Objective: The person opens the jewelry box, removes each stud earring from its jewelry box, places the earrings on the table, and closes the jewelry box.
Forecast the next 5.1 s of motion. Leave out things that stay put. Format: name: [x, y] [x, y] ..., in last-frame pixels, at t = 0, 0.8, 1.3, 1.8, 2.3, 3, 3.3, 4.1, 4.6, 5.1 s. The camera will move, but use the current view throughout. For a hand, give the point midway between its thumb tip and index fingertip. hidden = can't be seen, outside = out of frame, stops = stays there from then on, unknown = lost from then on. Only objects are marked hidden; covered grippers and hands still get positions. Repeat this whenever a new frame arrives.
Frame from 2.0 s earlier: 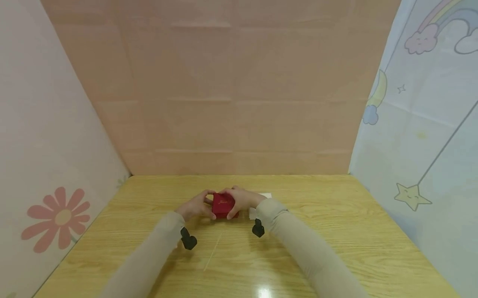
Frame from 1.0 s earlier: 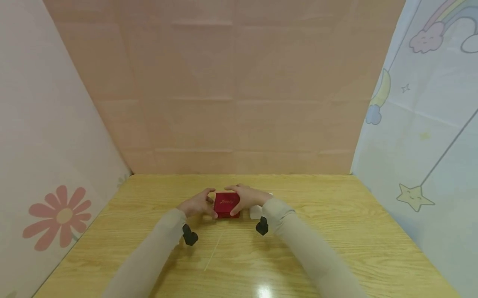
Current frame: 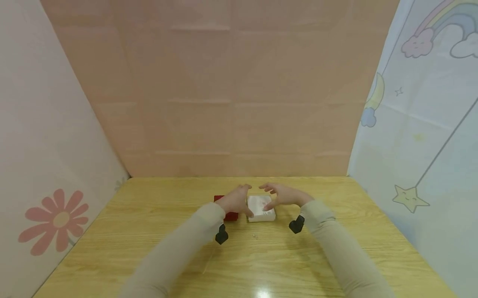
white jewelry box base with black insert: [261, 219] [259, 218] [255, 205] [248, 202] [247, 212] [250, 212] [251, 213] [255, 216] [256, 216] [252, 209]
white jewelry box lid with flower print: [261, 206] [259, 207] [254, 193] [247, 189] [245, 199] [244, 200] [244, 202] [250, 204] [251, 203] [253, 194]
left hand: [257, 203] [257, 215] [255, 195] [244, 191] [244, 205] [245, 204] [246, 206] stops
right hand: [265, 199] [264, 209] [260, 195] [255, 192] [253, 201] [243, 203] [242, 208] [246, 213] [247, 211] [249, 201]

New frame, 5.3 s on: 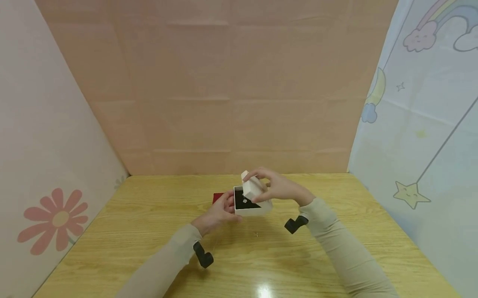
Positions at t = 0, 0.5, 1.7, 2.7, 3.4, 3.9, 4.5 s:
white jewelry box base with black insert: [250, 204] [248, 200] [247, 198] [247, 200] [239, 231] [239, 234] [239, 235]
white jewelry box lid with flower print: [254, 187] [268, 176] [275, 195] stops
pearl and flower stud earring: hidden [253, 195] [252, 194] [253, 195] [245, 227] stops
pearl and flower stud earring: [245, 200] [242, 199] [241, 197] [243, 198] [234, 228] [235, 232] [234, 233]
left hand: [244, 206] [243, 205] [240, 203] [242, 205] [233, 234] stops
right hand: [253, 192] [267, 175] [270, 196] [267, 191] [266, 194] stops

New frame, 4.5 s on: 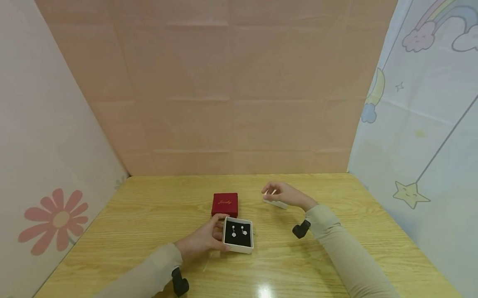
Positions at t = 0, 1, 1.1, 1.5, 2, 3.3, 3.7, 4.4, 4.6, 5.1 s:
pearl and flower stud earring: [244, 231] [244, 230] [244, 230] [244, 230] [243, 231] [243, 219] [252, 210] [254, 223] stops
right hand: [267, 197] [260, 208] [256, 213] [245, 228] [245, 232] [246, 219] [256, 211] [258, 224] [258, 226] [259, 228]

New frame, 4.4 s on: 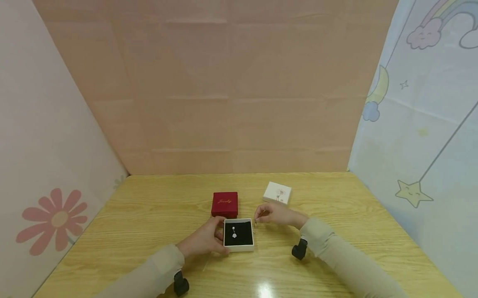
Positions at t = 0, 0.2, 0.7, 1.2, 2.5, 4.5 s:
pearl and flower stud earring: [234, 233] [234, 233] [234, 233] [234, 233] [234, 233] [238, 222]
right hand: [259, 223] [260, 226] [260, 228] [262, 228] [242, 226] [241, 221]

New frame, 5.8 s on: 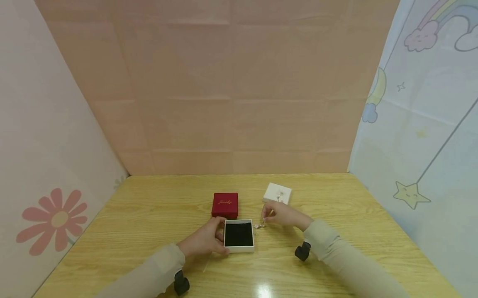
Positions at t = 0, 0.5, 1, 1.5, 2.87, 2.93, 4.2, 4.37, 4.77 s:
white jewelry box base with black insert: [239, 236] [239, 236] [239, 236] [238, 235] [238, 236] [238, 237] [245, 206] stops
left hand: [232, 239] [232, 239] [232, 240] [232, 239] [232, 239] [232, 239] [237, 209] stops
right hand: [268, 223] [267, 224] [267, 224] [266, 224] [266, 220] [266, 220] [271, 206] [276, 192] [277, 192]

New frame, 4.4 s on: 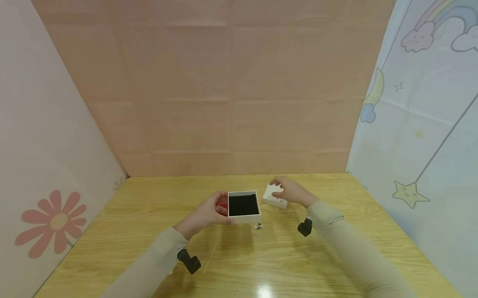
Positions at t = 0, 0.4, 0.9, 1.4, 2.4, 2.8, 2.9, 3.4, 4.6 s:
white jewelry box base with black insert: [243, 207] [244, 208] [245, 208] [245, 208] [242, 219] stops
white jewelry box lid with flower print: [276, 196] [275, 196] [275, 195] [263, 169] [240, 202] [241, 202] stops
right hand: [275, 192] [277, 193] [276, 194] [262, 169] [239, 208] [239, 208] [239, 209] [241, 209] [244, 209]

